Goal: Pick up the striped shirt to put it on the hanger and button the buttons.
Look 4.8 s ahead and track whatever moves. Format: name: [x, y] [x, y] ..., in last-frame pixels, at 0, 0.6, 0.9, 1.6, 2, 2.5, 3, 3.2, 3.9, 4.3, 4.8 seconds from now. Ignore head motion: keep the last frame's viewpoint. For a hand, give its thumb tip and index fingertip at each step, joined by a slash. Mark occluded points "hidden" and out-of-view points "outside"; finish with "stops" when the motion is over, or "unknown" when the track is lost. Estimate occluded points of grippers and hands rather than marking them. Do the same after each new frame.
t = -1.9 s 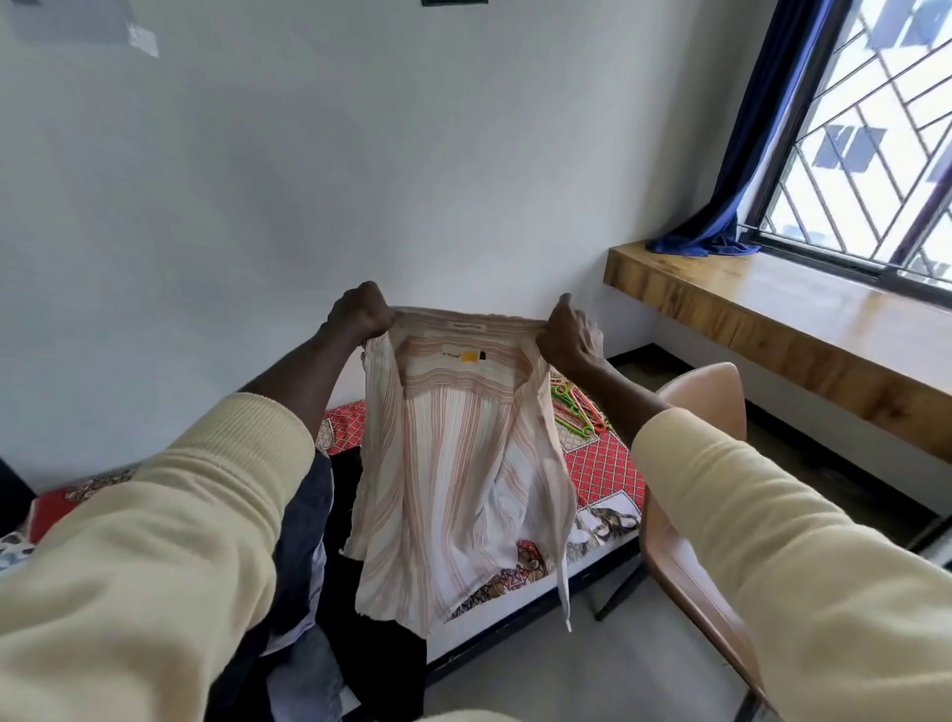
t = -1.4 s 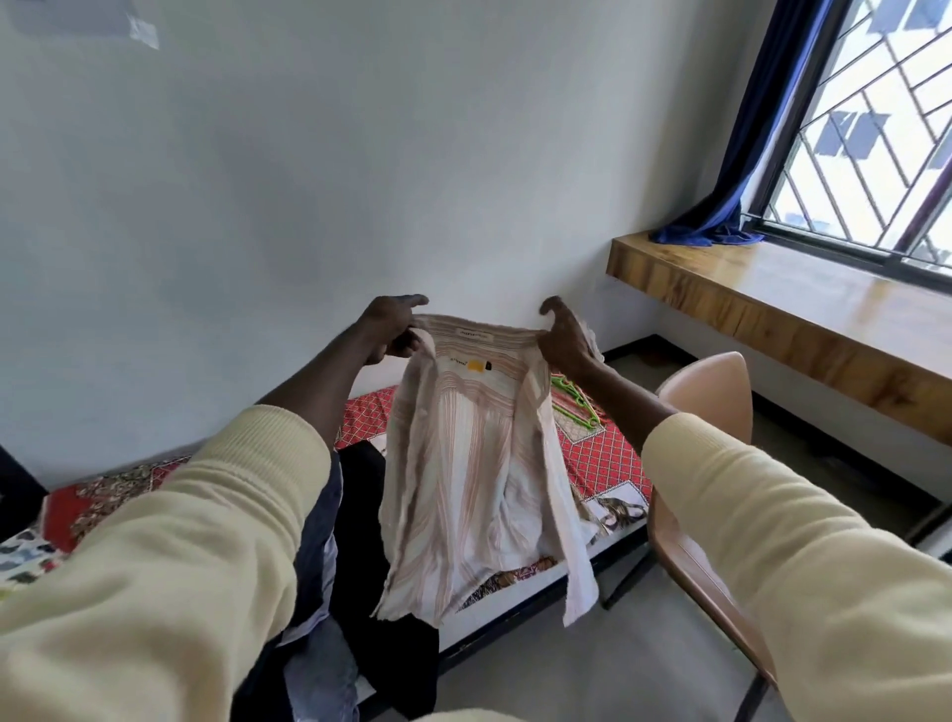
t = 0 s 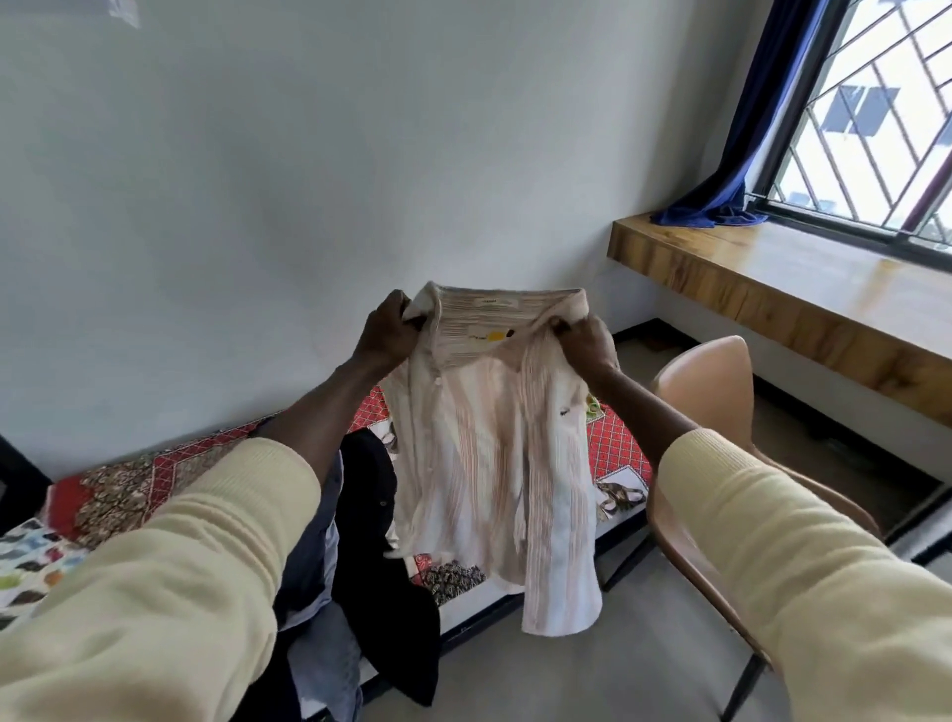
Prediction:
striped button-up shirt: [491, 447] [487, 475] [483, 502] [490, 512] [494, 500] [485, 521] [486, 514] [486, 514] [486, 514] [486, 514] [478, 516]
green plastic hanger: hidden hidden [552, 366] [552, 366] [552, 366] [552, 366] [556, 365] [557, 366] [501, 386] [469, 401] [447, 411]
left hand: [422, 318]/[408, 321] [413, 362]/[392, 352] [415, 447]/[411, 447] [432, 390]/[436, 389] [460, 397]/[453, 388] [508, 399]/[505, 389] [554, 389]/[556, 373] [552, 389]/[552, 376] [491, 370]/[477, 364] [464, 384]/[460, 393] [442, 392]/[436, 401]
right hand: [550, 325]/[565, 335] [559, 355]/[569, 352] [567, 417]/[570, 419] [543, 375]/[547, 375] [520, 379]/[522, 378] [550, 396]/[546, 397] [585, 390]/[588, 388] [587, 389]/[587, 388] [536, 382]/[544, 393] [514, 389]/[514, 399] [505, 420]/[510, 421]

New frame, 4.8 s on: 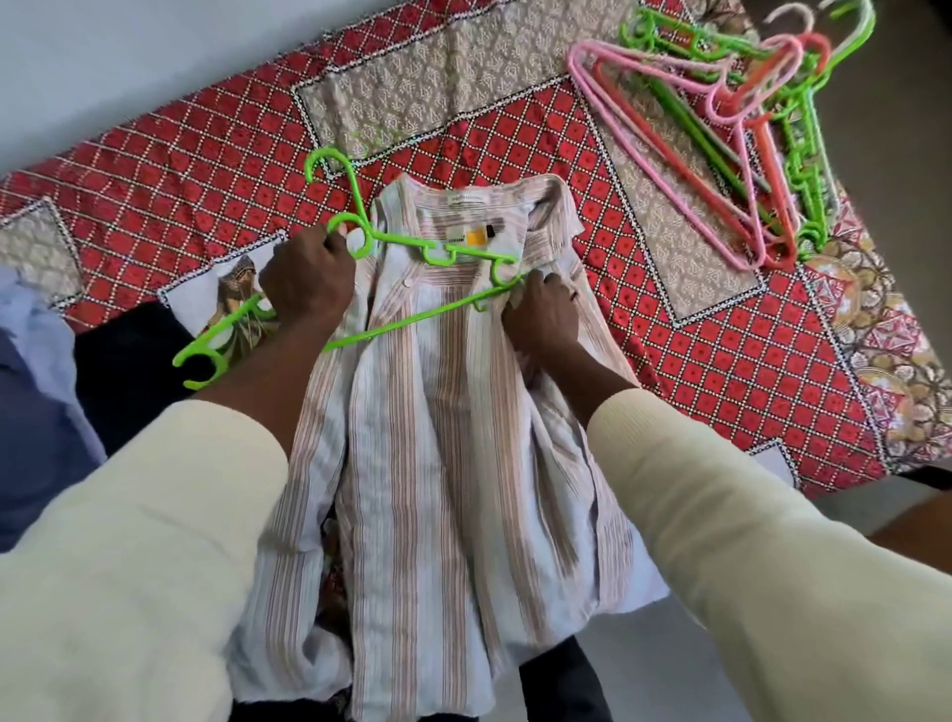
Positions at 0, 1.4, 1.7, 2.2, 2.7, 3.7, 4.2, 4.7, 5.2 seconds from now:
striped button-up shirt: [446, 439] [469, 436] [470, 439] [465, 446] [457, 438] [462, 417] [457, 388] [463, 400] [465, 405]
green plastic hanger: [361, 278] [486, 239] [477, 252] [482, 244] [489, 244] [498, 229] stops
left hand: [336, 229]/[324, 249] [474, 199]/[481, 195] [436, 211]/[383, 212] [316, 199]/[322, 188] [333, 172]/[334, 176] [430, 454]/[394, 425] [522, 577]/[526, 517] [425, 595]/[397, 563] [389, 638]/[358, 610]
right hand: [519, 299]/[530, 293] [499, 221]/[519, 201] [499, 211]/[500, 228] [519, 208]/[518, 225] [528, 214]/[533, 225] [542, 418]/[584, 398] [606, 553]/[623, 530] [550, 664]/[546, 651] [535, 613]/[532, 585]

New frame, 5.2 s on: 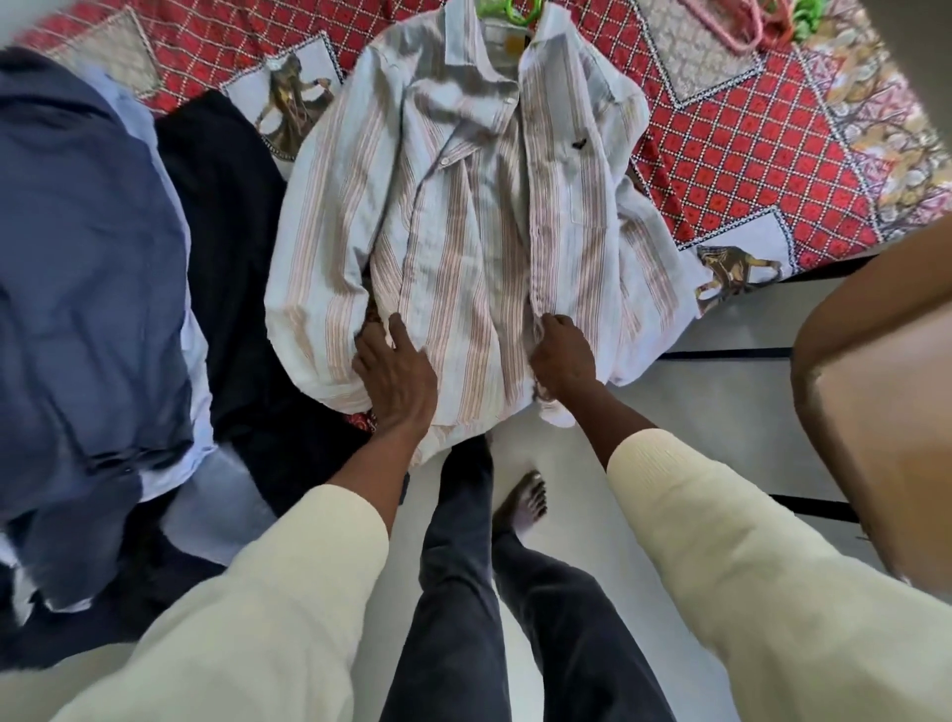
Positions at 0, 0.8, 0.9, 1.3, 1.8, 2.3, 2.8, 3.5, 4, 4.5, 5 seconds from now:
striped button-up shirt: [483, 223] [484, 221] [488, 228] [482, 237] [485, 227] [476, 212] [490, 189] [488, 199] [489, 201] stops
left hand: [417, 354]/[390, 326] [470, 358]/[436, 333] [452, 377]/[396, 340] [371, 411]/[353, 404] [472, 227]/[453, 195] [466, 41]/[444, 72] [519, 57]/[527, 49] [516, 62]/[519, 60] [511, 66]/[514, 68] [502, 68]/[506, 69] [514, 73]/[518, 72]
right hand: [544, 341]/[542, 327] [566, 329]/[553, 338] [560, 338]/[554, 347] [539, 349]/[541, 352] [560, 227]/[560, 213] [524, 81]/[529, 103] [538, 75]/[535, 69] [525, 78]/[525, 87] [522, 87]/[526, 68] [520, 73]/[526, 74] [518, 82]/[520, 82]

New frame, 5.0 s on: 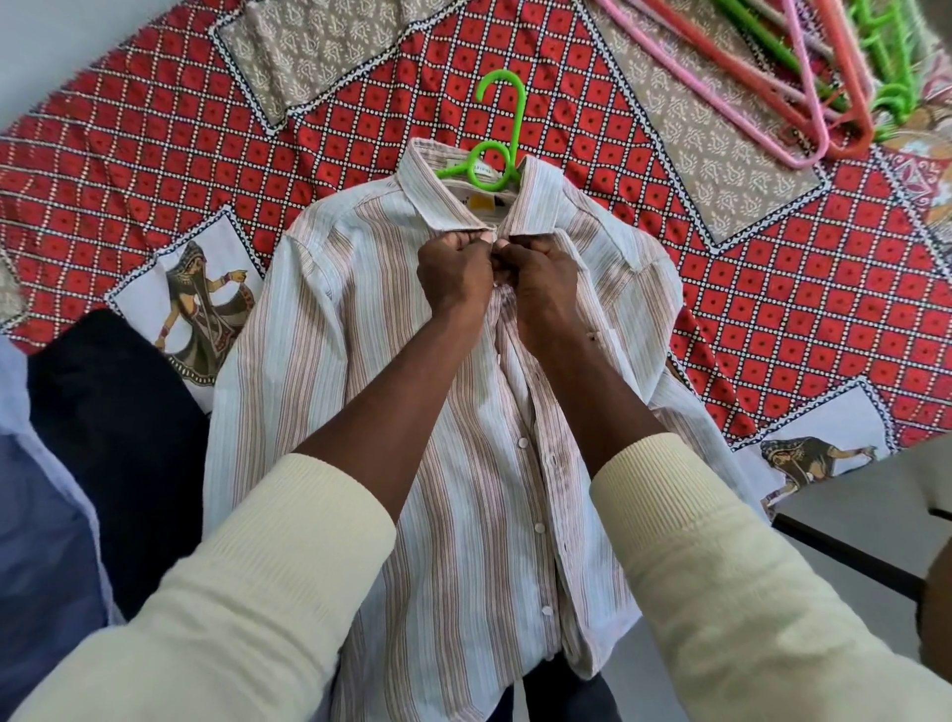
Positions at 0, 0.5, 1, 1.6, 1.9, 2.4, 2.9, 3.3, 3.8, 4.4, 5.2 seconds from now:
left hand: [489, 245]/[495, 246] [487, 247]/[486, 244] [505, 239]/[497, 229] [478, 232]/[483, 235] [474, 223]/[482, 228] [482, 227]/[488, 236] [472, 214]/[474, 223] [489, 313]/[469, 312] [474, 372]/[443, 324] [490, 306]/[488, 312] [491, 306]/[485, 308]
right hand: [496, 257]/[498, 254] [502, 252]/[499, 254] [496, 244]/[495, 250] [496, 242]/[492, 244] [490, 231]/[489, 233] [508, 236]/[500, 234] [523, 229]/[511, 233] [521, 322]/[524, 323] [531, 347]/[532, 334] [517, 313]/[520, 306] [507, 313]/[499, 319]

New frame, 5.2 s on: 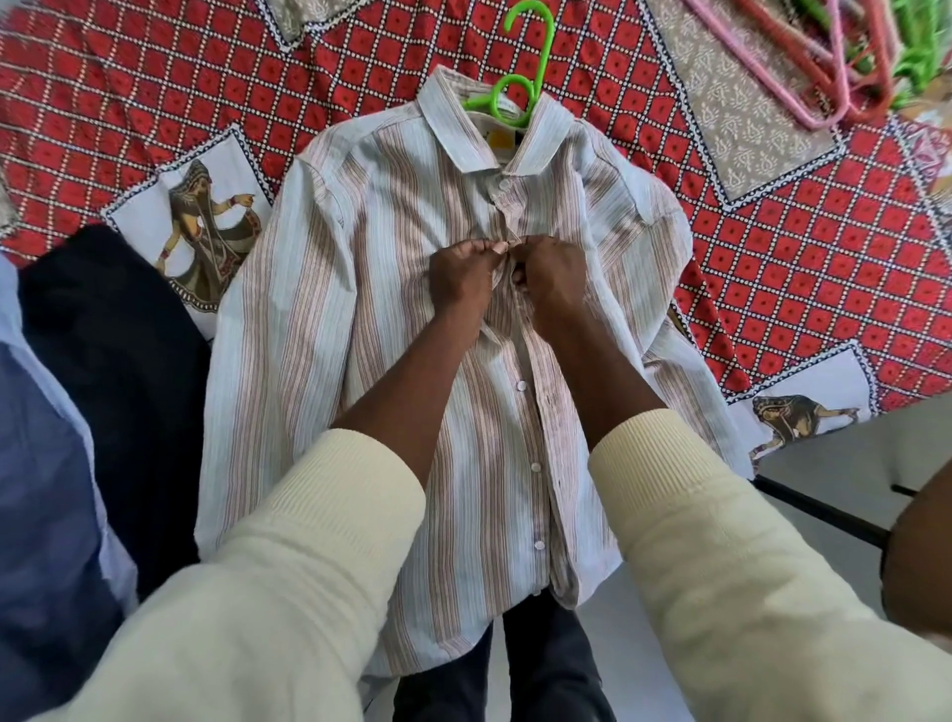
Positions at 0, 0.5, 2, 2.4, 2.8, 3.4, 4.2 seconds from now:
left hand: [504, 249]/[497, 252] [514, 255]/[503, 257] [477, 232]/[468, 241] [478, 328]/[481, 335] [490, 331]/[487, 331] [490, 332]/[490, 332] [492, 321]/[487, 325]
right hand: [519, 257]/[511, 262] [522, 255]/[520, 259] [532, 263]/[528, 257] [548, 342]/[550, 323] [548, 340]/[535, 341] [506, 337]/[499, 331] [512, 327]/[504, 334]

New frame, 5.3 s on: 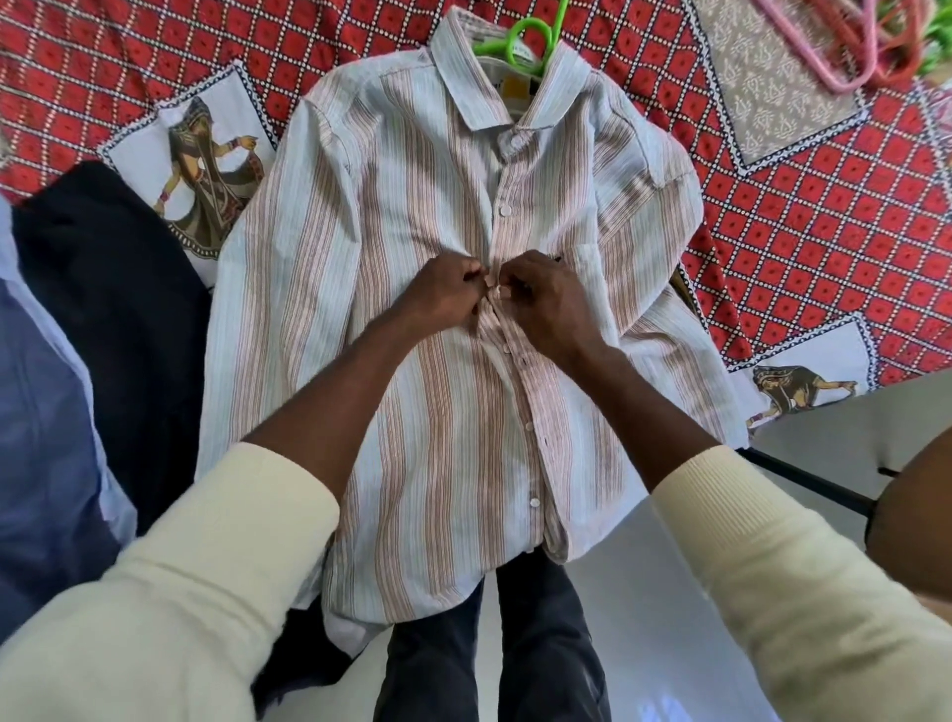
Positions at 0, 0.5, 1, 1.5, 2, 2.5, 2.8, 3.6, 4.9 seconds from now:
striped button-up shirt: [476, 320] [471, 315] [469, 341] [460, 360] [454, 356] [454, 358] [458, 356] [456, 359] [459, 365]
left hand: [489, 280]/[478, 303] [501, 387]/[478, 394] [421, 471]/[418, 471] [455, 406]/[465, 405] [475, 401]/[473, 406] [483, 390]/[485, 393] [482, 391]/[488, 389] [487, 393]/[486, 400] [457, 470]/[466, 459]
right hand: [515, 290]/[503, 287] [521, 401]/[543, 373] [553, 409]/[540, 392] [509, 408]/[508, 390] [500, 396]/[490, 394] [505, 407]/[495, 406] [496, 396]/[488, 398] [488, 407]/[487, 411] [532, 461]/[528, 459]

